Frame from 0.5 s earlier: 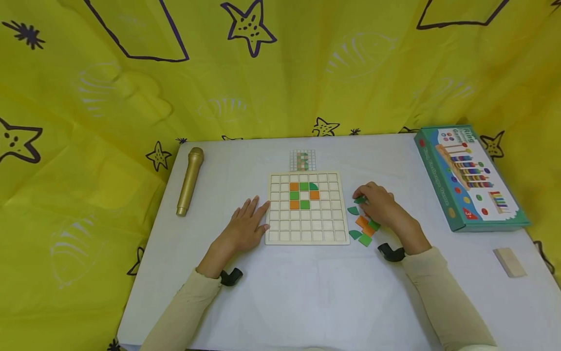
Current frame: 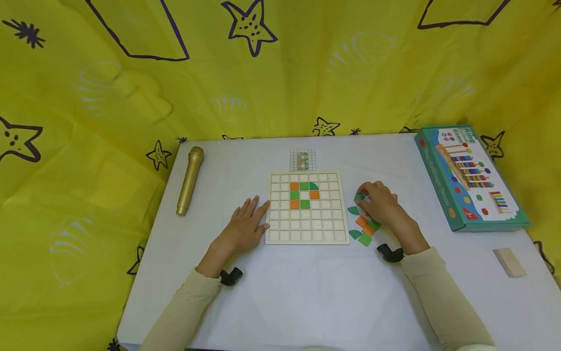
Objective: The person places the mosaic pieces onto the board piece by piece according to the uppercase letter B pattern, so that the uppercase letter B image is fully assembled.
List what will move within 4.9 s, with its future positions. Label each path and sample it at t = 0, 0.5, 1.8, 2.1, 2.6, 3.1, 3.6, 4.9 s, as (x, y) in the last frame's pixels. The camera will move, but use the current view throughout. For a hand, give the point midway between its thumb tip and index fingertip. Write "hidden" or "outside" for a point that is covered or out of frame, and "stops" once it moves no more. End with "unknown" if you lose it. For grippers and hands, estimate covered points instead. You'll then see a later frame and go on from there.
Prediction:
dark green quarter-circle tile: (359, 197) (358, 196) (316, 202) stops
light green square tile: (378, 205) (378, 205) (378, 205) (378, 205) (378, 205) (378, 205) (378, 205) (338, 198)
right hand: (362, 199) (359, 198) (317, 208) (319, 206) (320, 206) (355, 195) (386, 204) (342, 198)

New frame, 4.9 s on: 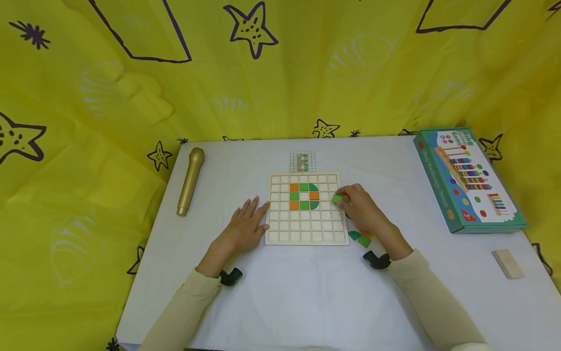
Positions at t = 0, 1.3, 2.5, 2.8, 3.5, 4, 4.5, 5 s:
light green square tile: (337, 199) (295, 212) stops
orange square tile: (370, 213) (370, 213) (370, 213) (369, 213) (369, 207) (361, 203) (332, 207) (309, 213)
right hand: (341, 199) (298, 220) (371, 209) (371, 208) (373, 206) (366, 204) (335, 207) (310, 218)

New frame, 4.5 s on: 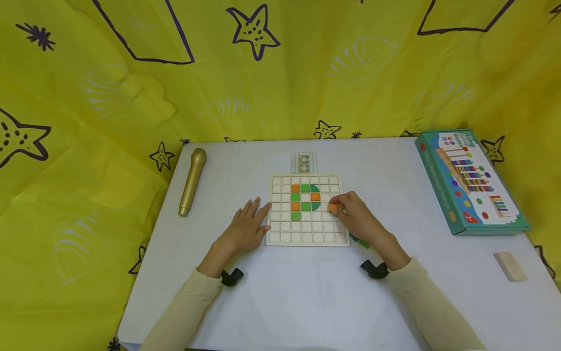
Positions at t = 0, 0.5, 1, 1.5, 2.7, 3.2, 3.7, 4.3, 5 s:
orange square tile: (333, 208) (310, 214) stops
dark green quarter-circle tile: (352, 216) (352, 216) (352, 216) hidden (367, 203) (368, 204) (366, 201) (365, 201) (321, 215)
right hand: (336, 208) (312, 219) (309, 219) (334, 212) (371, 201) (371, 204) (371, 203) (369, 202) (325, 215)

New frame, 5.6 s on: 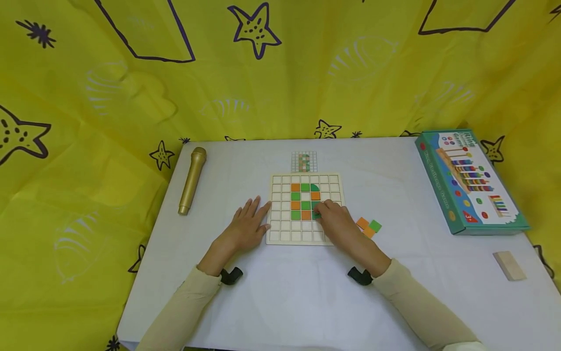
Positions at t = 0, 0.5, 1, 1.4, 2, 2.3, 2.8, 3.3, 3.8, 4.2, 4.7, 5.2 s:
orange square tile: (363, 223) (362, 222) (360, 221) (360, 218) (361, 213) (356, 213) (330, 213) (300, 225) stops
right hand: (320, 218) (333, 216) (366, 221) (363, 218) (365, 216) (360, 214) (333, 214) (303, 226) (299, 230) (301, 230) (364, 215) (379, 215)

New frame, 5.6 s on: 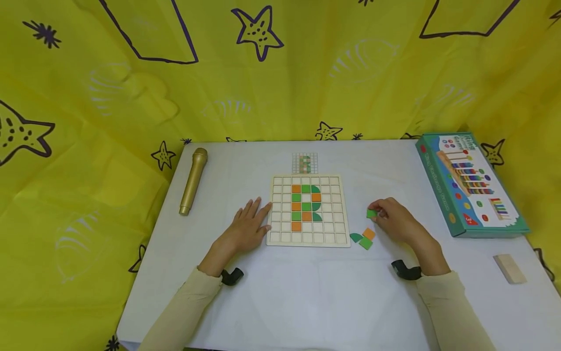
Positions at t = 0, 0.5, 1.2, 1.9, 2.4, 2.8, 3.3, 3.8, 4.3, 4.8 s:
light green square tile: (372, 214) (366, 211) (333, 221) (318, 226) stops
light green square tile: (366, 243) (366, 243) (366, 243) (366, 243) (366, 243) (366, 243) (367, 243) (371, 243) (347, 230) (298, 237)
right hand: (375, 214) (369, 213) (336, 222) (324, 231) (324, 231) (355, 230) (366, 245) (374, 246) (350, 234) (303, 243)

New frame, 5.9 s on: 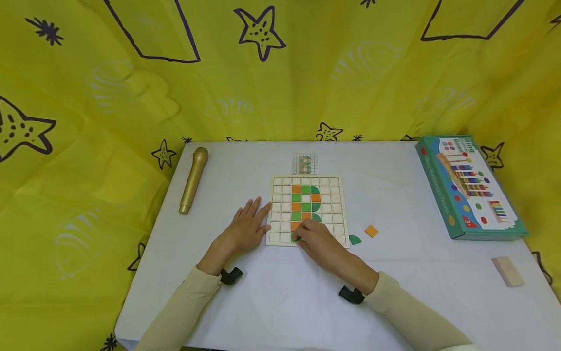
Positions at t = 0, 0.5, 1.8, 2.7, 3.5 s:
orange square tile: (371, 231) hidden (354, 218) (307, 238) (307, 237)
right hand: (299, 245) (341, 225) (359, 219) (313, 242) (346, 237)

